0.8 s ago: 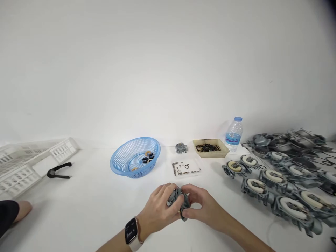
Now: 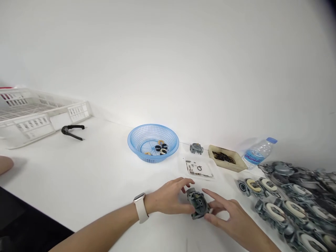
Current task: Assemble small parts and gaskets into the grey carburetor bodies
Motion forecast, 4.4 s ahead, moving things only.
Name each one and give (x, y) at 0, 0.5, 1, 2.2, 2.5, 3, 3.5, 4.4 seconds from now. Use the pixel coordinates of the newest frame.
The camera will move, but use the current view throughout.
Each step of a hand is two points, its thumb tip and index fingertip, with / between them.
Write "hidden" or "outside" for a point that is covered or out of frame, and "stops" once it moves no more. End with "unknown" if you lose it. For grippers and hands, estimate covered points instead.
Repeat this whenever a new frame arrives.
cream horseshoe-shaped float: hidden hidden hidden (184, 162) (199, 194) (199, 199) stops
left hand: (195, 216)/(195, 184) (198, 225)/(199, 188) (199, 224)/(199, 188) (197, 223)/(197, 190) (199, 224)/(198, 192) (200, 207)/(201, 196) (201, 209)/(201, 197) (203, 210)/(200, 196)
right hand: (205, 212)/(199, 192) (168, 149)/(166, 148) (159, 151)/(160, 148) (186, 162)/(185, 161) (206, 201)/(201, 198) (208, 210)/(203, 191) (218, 178)/(212, 173) (201, 175)/(201, 171)

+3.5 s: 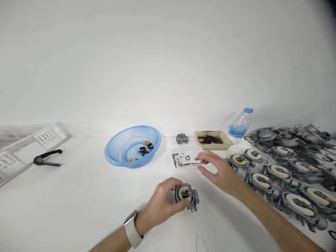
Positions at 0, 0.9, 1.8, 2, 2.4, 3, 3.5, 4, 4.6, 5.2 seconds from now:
small metal pin: hidden hidden hidden hidden hidden hidden hidden (192, 177) (193, 186) (189, 183)
right hand: (199, 165)/(194, 161) (189, 164)/(189, 160) (187, 164)/(187, 160) (186, 165)/(186, 161) (186, 164)/(185, 159) (188, 163)/(187, 158) (186, 162)/(185, 157) (194, 175)/(193, 176) (194, 188)/(193, 182) (188, 184)/(187, 181)

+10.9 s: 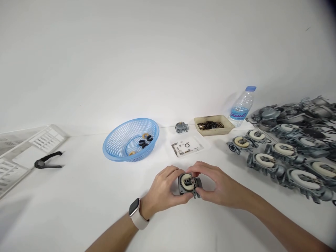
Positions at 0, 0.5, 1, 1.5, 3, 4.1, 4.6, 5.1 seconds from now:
right hand: (201, 188)/(188, 176) (201, 189)/(188, 176) (200, 185)/(188, 175) (204, 179)/(192, 162) (202, 190)/(188, 173) (202, 189)/(187, 172) (201, 186)/(187, 170) (202, 188)/(187, 173)

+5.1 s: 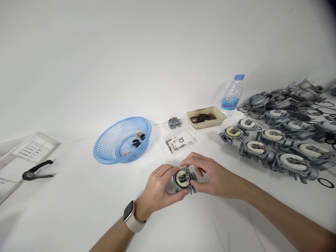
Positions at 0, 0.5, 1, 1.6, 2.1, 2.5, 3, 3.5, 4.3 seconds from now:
right hand: (195, 183)/(181, 169) (197, 187)/(180, 172) (196, 184)/(180, 170) (197, 187)/(180, 171) (197, 183)/(180, 169) (198, 185)/(179, 171) (197, 185)/(179, 171) (195, 182)/(180, 174) (196, 182)/(181, 176)

